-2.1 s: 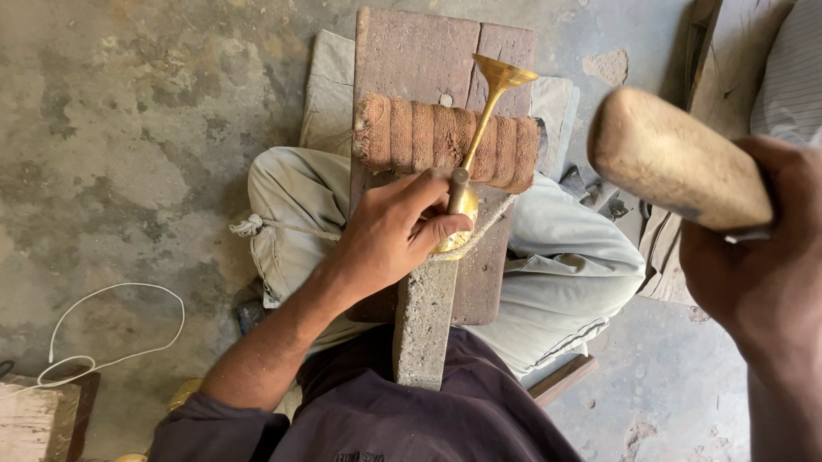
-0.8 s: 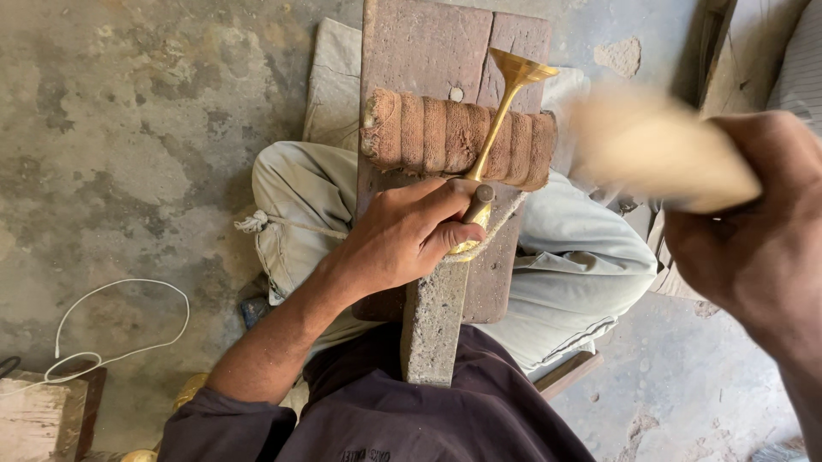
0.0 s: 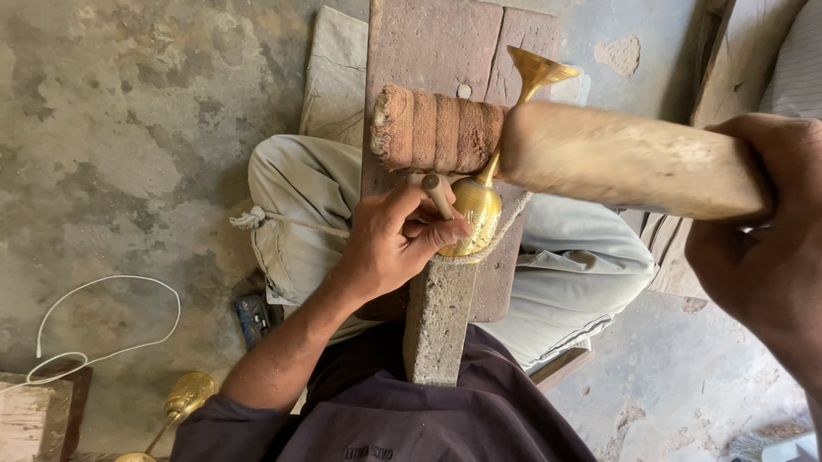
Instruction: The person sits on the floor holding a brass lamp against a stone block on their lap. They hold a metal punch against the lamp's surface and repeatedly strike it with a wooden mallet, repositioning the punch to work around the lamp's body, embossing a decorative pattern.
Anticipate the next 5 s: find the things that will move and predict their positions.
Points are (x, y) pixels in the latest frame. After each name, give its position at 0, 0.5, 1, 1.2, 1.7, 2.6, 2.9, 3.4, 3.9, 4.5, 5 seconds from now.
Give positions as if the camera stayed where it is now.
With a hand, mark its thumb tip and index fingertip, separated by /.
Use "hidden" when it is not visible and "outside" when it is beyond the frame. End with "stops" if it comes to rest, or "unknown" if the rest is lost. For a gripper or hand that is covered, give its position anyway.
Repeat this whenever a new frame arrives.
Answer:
flat wooden mallet: (655, 167) (597, 144) (560, 173) (561, 178) (569, 172) (571, 182) (596, 169) (568, 158) (575, 184) (587, 178) (598, 192)
metal punch: (442, 203) (443, 222) hidden hidden hidden hidden hidden (449, 231) hidden hidden hidden
left hand: (466, 229)/(449, 213) (464, 244)/(453, 224) (462, 250)/(446, 223) (464, 251)/(447, 219) (463, 247)/(450, 219) (467, 259)/(454, 231) (467, 249)/(462, 232) (472, 251)/(454, 233) (475, 251)/(460, 230) (467, 253)/(459, 229) (472, 256)/(462, 224)
right hand: (707, 192)/(734, 132) (671, 144)/(663, 84) (643, 158)/(623, 112) (643, 160)/(627, 116) (677, 168)/(656, 99) (673, 178)/(657, 114) (693, 168)/(682, 100) (672, 161)/(654, 102) (668, 178)/(656, 130) (679, 158)/(655, 101) (691, 184)/(676, 128)

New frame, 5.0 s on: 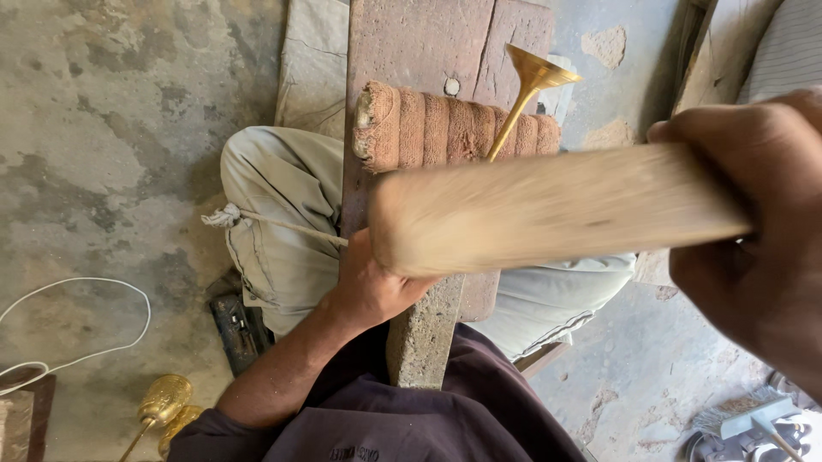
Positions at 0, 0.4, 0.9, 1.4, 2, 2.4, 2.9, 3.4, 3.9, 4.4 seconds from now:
flat wooden mallet: (591, 203) (664, 202) (644, 218) (593, 292) (607, 302) (636, 280) (622, 200) (777, 232) (699, 215) (618, 279)
metal punch: hidden (450, 226) (481, 236) (434, 199) (385, 171) (441, 196) (464, 212) (477, 221) (480, 229) (341, 202)
left hand: (459, 263)/(450, 230) (468, 266)/(458, 228) (472, 256)/(477, 228) (440, 234)/(428, 205) (416, 201)/(400, 175) (460, 224)/(455, 184) (470, 240)/(463, 207) (482, 253)/(477, 214) (483, 258)/(478, 217) (377, 219)/(356, 194)
right hand: (685, 198)/(674, 142) (713, 222)/(731, 142) (690, 235)/(701, 209) (567, 292)/(582, 290) (568, 295)/(575, 297) (593, 287)/(612, 281) (676, 221)/(684, 176) (688, 284)/(725, 264) (674, 269)/(705, 230) (590, 238)/(580, 207)

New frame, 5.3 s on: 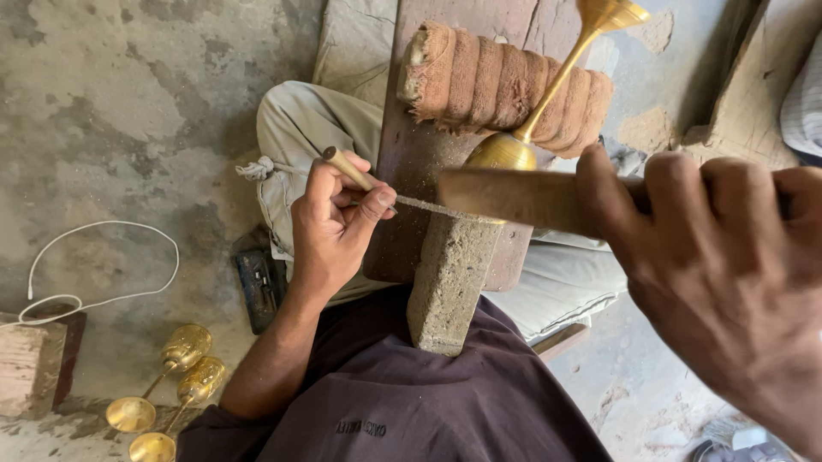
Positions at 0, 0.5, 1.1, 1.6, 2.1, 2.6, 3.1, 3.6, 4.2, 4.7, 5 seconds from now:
flat wooden mallet: (572, 205) (629, 230) (641, 262) (636, 261) (637, 254) (710, 235) (779, 258) (740, 316) (724, 283) (678, 281) (689, 315)
metal punch: (356, 176) (364, 171) (523, 110) (498, 116) (504, 120) (544, 162) (563, 207) (557, 238) (540, 215) (536, 226) (539, 238)
goblet-shaped brass lamp: (538, 112) (542, 117) (542, 115) (539, 122) (539, 128) (548, 114) stops
left hand: (388, 190)/(367, 168) (396, 184)/(375, 159) (538, 152)/(520, 112) (522, 154)/(503, 120) (525, 156)/(507, 117) (545, 203)/(554, 155) (537, 232)/(576, 199) (520, 212)/(566, 228) (519, 237)/(555, 208) (515, 233)/(550, 217) (508, 227)/(546, 229)
right hand: (648, 197)/(600, 155) (671, 210)/(665, 181) (637, 248)/(650, 222) (653, 259)/(658, 222) (658, 250)/(659, 213) (705, 294)/(750, 261) (681, 284)/(742, 274) (648, 299)/(680, 286) (673, 291)/(727, 279) (650, 285)/(686, 262) (625, 296)/(645, 283)

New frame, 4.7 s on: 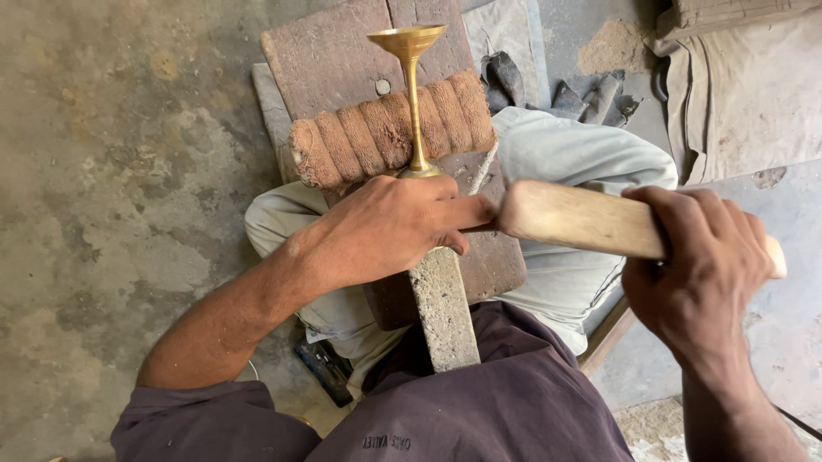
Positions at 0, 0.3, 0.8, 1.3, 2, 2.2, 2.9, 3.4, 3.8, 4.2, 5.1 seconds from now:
flat wooden mallet: (623, 226) (678, 244) (734, 212) (727, 236) (680, 223) (614, 235) (550, 339) (550, 339) (550, 339) (550, 339) (643, 188)
metal punch: (480, 227) (490, 236) (472, 220) (488, 242) (466, 223) (478, 229) (348, 260) (370, 233) (375, 244) (382, 233) (446, 197)
goblet-shaped brass lamp: (416, 137) (416, 137) (416, 137) (416, 137) (416, 137) (416, 137) (416, 137) (407, 140) (388, 125) stops
knotted white rope: (484, 171) (484, 171) (484, 171) (484, 171) (484, 171) (484, 171) (484, 171) (484, 171) (410, 253) (411, 243) (424, 237)
left hand: (466, 242)/(487, 213) (458, 239)/(491, 225) (459, 235)/(482, 204) (458, 246)/(486, 229) (456, 238)/(473, 211) (457, 239)/(487, 218) (370, 263)/(358, 247) (392, 242)/(377, 234) (402, 249)/(389, 244) (403, 244)/(384, 229) (454, 230)/(442, 182)
right hand: (630, 227)/(649, 190) (626, 242)/(636, 222) (626, 240)/(669, 193) (616, 244)/(640, 227) (618, 226)/(639, 194) (617, 243)/(636, 216) (527, 225)/(540, 201) (413, 183)/(427, 141) (454, 203)/(451, 162) (465, 230)/(477, 197) (603, 275)/(631, 212)

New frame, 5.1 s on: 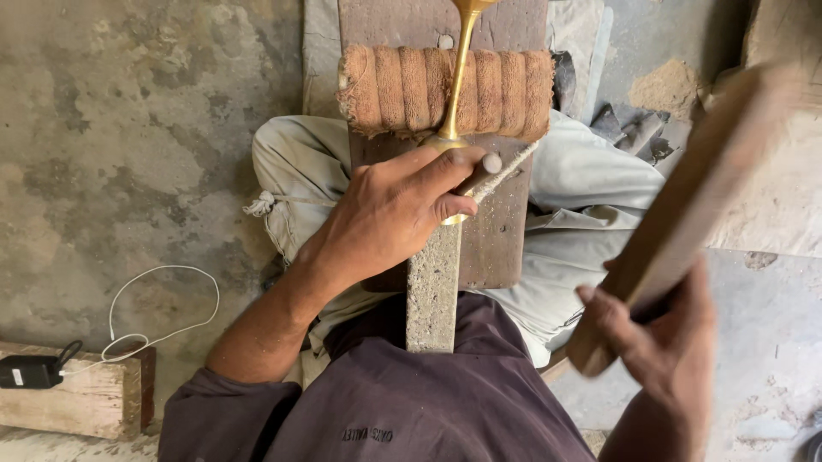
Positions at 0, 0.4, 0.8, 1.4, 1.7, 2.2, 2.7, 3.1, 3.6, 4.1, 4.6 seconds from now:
flat wooden mallet: (678, 225) (563, 141) (653, 72) (548, 130) (639, 71) (621, 71) (659, 107) (727, 151) (632, 199) (655, 217) (689, 201)
metal punch: (478, 176) (465, 187) (460, 182) (452, 151) (448, 132) (467, 154) (508, 159) (528, 174) (531, 197) (526, 209) (517, 210)
left hand: (475, 212)/(480, 160) (474, 215)/(477, 164) (468, 213)/(463, 176) (451, 195)/(445, 157) (469, 161)/(456, 118) (483, 173)/(462, 141) (500, 182)/(507, 146) (499, 191)/(542, 158) (491, 183)/(542, 180) (487, 197)/(538, 193) (478, 196)/(532, 191)
right hand: (597, 299)/(642, 248) (648, 171)/(654, 133) (630, 176)/(661, 121) (626, 162)/(633, 119) (626, 160)/(659, 118) (672, 112)/(697, 53) (672, 149)/(688, 116) (637, 210)/(666, 178) (642, 238)/(676, 218) (644, 243)/(672, 224) (668, 228)/(696, 208)

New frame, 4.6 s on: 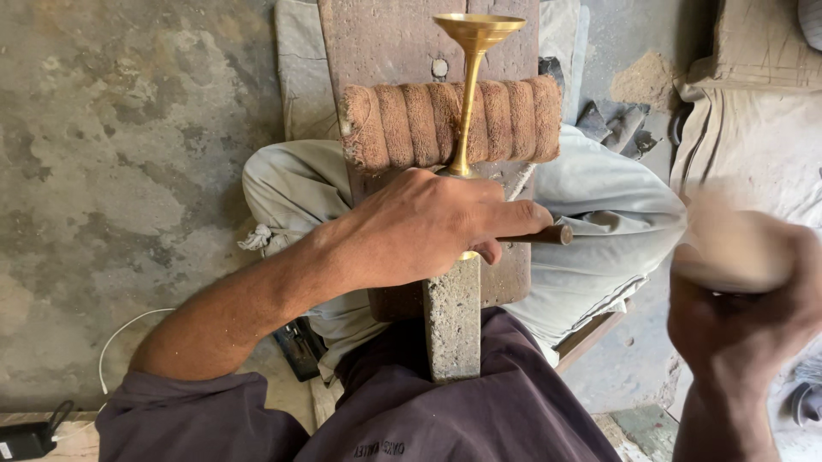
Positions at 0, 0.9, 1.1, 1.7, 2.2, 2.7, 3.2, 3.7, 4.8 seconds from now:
flat wooden mallet: (730, 244) (671, 16) outside (458, 1) (460, 21) (479, 57) (485, 50) (483, 7) (723, 93)
metal punch: (530, 236) (410, 157) (417, 153) (401, 166) (397, 168) (407, 184) (410, 183) (415, 187) (450, 161)
left hand: (488, 222)/(546, 218) (439, 184)/(424, 151) (445, 187)/(427, 150) (434, 185)/(411, 178) (433, 186)/(409, 185) (436, 194)/(410, 186) (439, 195)/(414, 191) (446, 202)/(420, 199) (473, 184)/(452, 141)

